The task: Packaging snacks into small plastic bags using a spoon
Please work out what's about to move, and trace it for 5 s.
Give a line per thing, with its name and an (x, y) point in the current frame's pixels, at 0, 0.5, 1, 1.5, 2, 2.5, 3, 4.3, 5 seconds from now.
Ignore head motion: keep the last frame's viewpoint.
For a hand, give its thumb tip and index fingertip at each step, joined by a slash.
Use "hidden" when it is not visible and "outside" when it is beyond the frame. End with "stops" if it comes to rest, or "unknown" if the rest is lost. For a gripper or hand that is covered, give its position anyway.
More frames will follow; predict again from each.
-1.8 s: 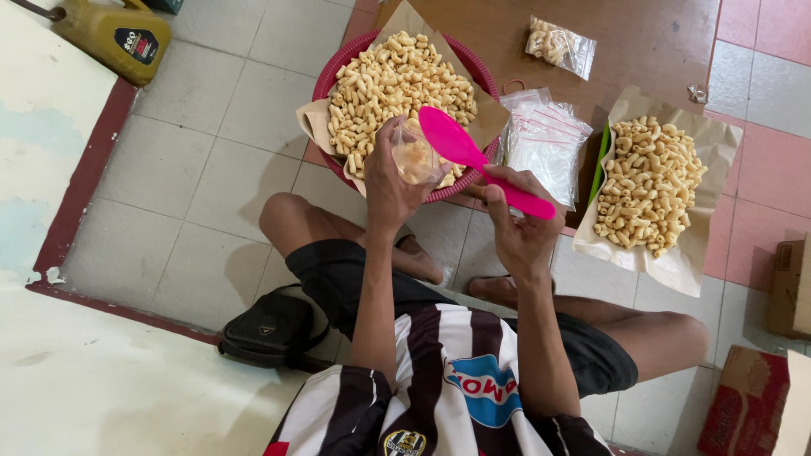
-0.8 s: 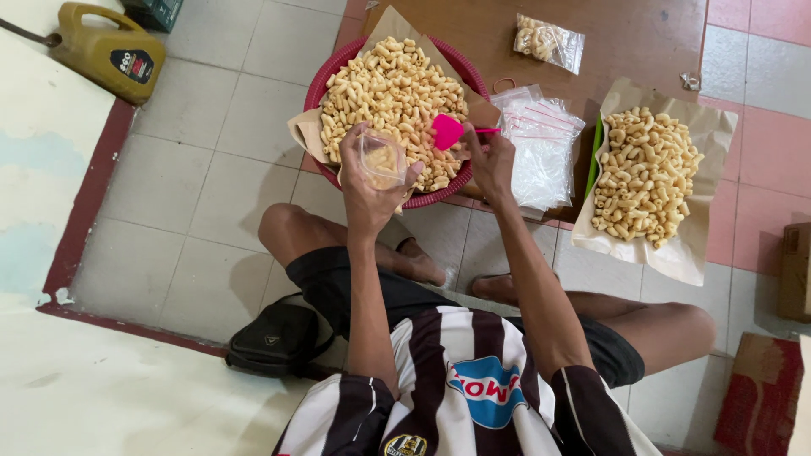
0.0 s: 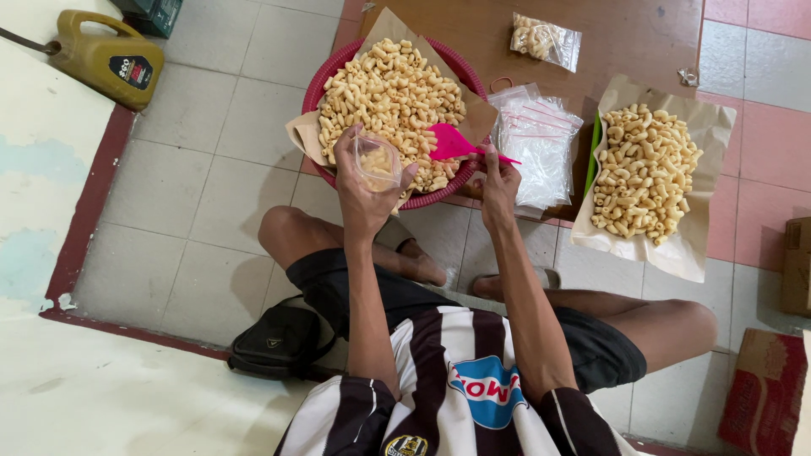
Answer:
pink plastic spoon: (466, 147) (482, 146) (465, 148) (469, 142) (459, 143) (459, 145) (452, 144) (481, 142) (440, 158)
small open clear plastic bag: (376, 163) (388, 161) (395, 160) (373, 160) (376, 160) (375, 161) (375, 158) (383, 160) (388, 159)
left hand: (418, 166)/(355, 124) (424, 165)/(363, 120) (430, 170)/(376, 125) (414, 164)/(349, 121) (416, 165)/(354, 124) (415, 165)/(354, 124) (416, 164)/(354, 124) (420, 166)/(360, 124) (421, 169)/(367, 125)
right hand: (489, 145)/(478, 145) (518, 150)/(503, 149) (491, 159)/(482, 149) (481, 146)/(479, 140) (465, 141)/(463, 144) (465, 146)/(462, 149) (464, 143)/(456, 145) (516, 143)/(500, 144) (450, 172)/(450, 156)

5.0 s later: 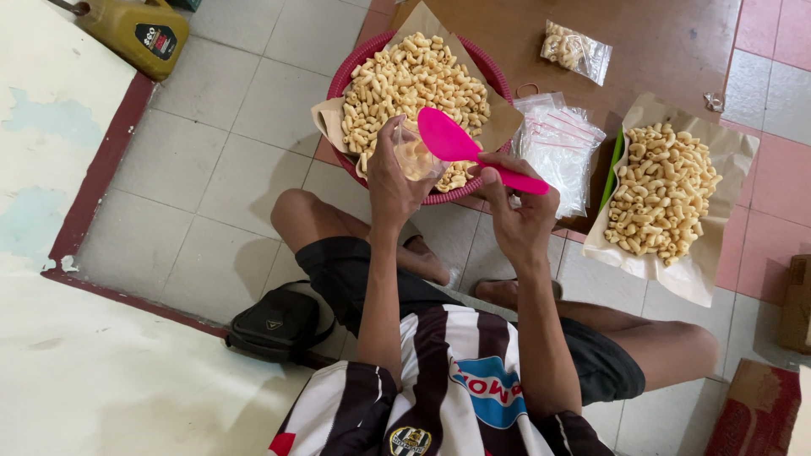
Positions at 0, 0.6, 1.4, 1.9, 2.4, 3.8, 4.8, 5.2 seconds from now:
pink plastic spoon: (474, 155) (492, 156) (477, 152) (478, 152) (487, 151) (476, 153) stops
small open clear plastic bag: (416, 152) (386, 146) (390, 148) (396, 151) (401, 151) stops
left hand: (447, 165)/(399, 116) (429, 153)/(366, 113) (432, 157)/(372, 116) (435, 158)/(375, 115) (439, 160)/(384, 117) (437, 153)/(378, 113) stops
right hand: (483, 169)/(483, 154) (502, 152)/(497, 157) (496, 152)/(486, 152) (500, 158)/(488, 155) (519, 157)/(503, 153) (480, 152)/(476, 160) (490, 156)/(480, 154) (501, 159)/(488, 158)

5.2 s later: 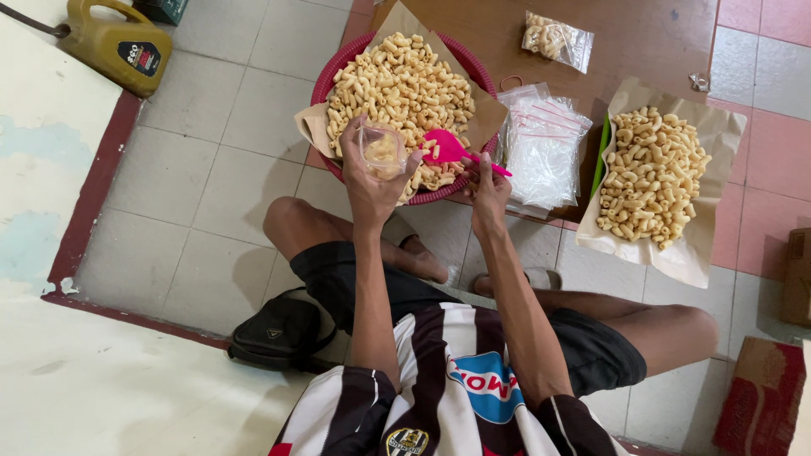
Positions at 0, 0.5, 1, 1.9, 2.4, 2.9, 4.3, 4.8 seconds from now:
pink plastic spoon: (461, 152) (491, 133) (449, 154) (454, 135) (460, 140) (474, 147) (458, 147) (456, 147)
right hand: (486, 154)/(473, 154) (532, 142)/(514, 138) (452, 181)/(453, 157) (453, 134)/(453, 131) (480, 135)/(470, 138) (501, 148)/(487, 147) (458, 141)/(458, 148) (475, 145)/(465, 146)

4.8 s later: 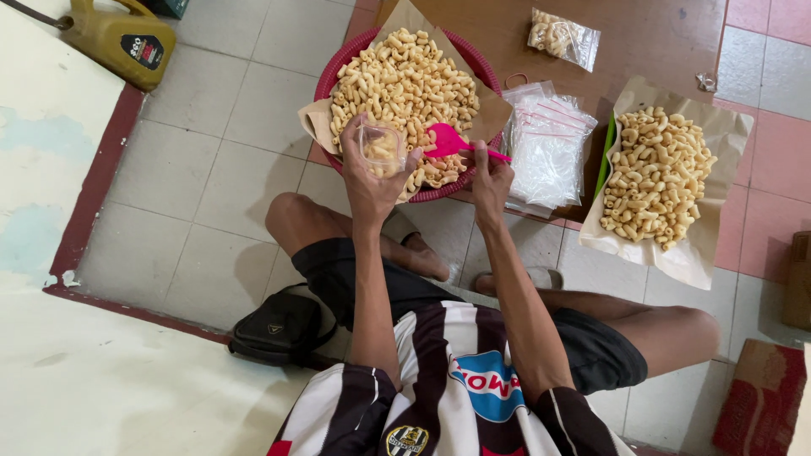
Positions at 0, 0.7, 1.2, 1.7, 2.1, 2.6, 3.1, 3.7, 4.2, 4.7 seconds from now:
pink plastic spoon: (460, 144) (492, 127) (469, 142) (476, 132) (466, 130) (465, 126) (453, 132) (459, 135) (467, 141) (480, 148)
left hand: (420, 151)/(359, 112) (434, 154)/(379, 113) (430, 152)/(371, 113) (424, 152)/(365, 113) (421, 151)/(361, 113) (424, 152)/(364, 114) (422, 153)/(364, 116) (419, 153)/(360, 114) (419, 151)/(358, 112) (427, 152)/(368, 111)
right hand: (480, 142)/(469, 143) (534, 135)/(514, 128) (474, 163)/(473, 142) (478, 130)/(477, 128) (470, 131)/(467, 129) (466, 131)/(465, 126) (461, 134)/(456, 131) (480, 133)/(467, 132) (492, 143)/(481, 141) (505, 148)/(493, 146)

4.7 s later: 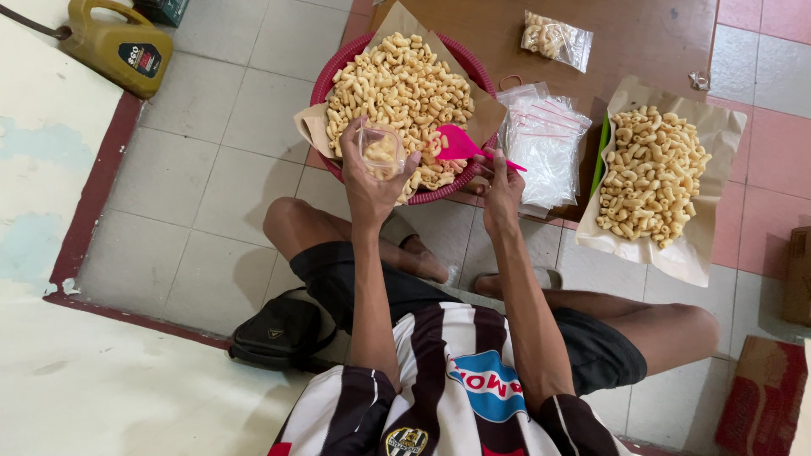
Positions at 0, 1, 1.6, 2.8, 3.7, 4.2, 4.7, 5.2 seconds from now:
pink plastic spoon: (474, 149) (450, 149) (447, 141) (451, 146) (452, 145) (467, 126) (442, 136) (445, 145)
right hand: (498, 149)/(486, 148) (451, 174)/(451, 151) (447, 132)/(449, 143) (477, 144)/(463, 143) (456, 165)/(454, 147) (462, 130)/(464, 126) (445, 136)/(446, 133) (469, 136)/(455, 140)

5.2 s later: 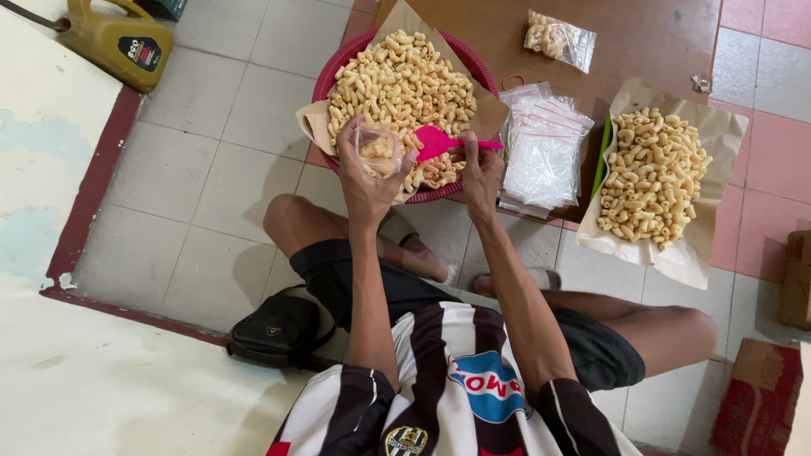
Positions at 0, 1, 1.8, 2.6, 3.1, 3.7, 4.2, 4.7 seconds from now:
pink plastic spoon: (449, 143) (448, 149) (473, 131) (481, 107) (448, 126) (468, 123) (446, 135) (463, 143)
small open clear plastic bag: (378, 151) (377, 149) (395, 152) (380, 148) stops
left hand: (415, 154)/(356, 114) (414, 153)/(354, 113) (430, 154)/(378, 114) (418, 154)/(359, 116) stops
right hand: (472, 134)/(458, 138) (474, 148)/(461, 147) (511, 141)/(490, 133) (477, 116)/(481, 105) (443, 138)/(445, 127) (477, 121)/(474, 121) (464, 133)/(453, 136) (495, 141)/(478, 141)

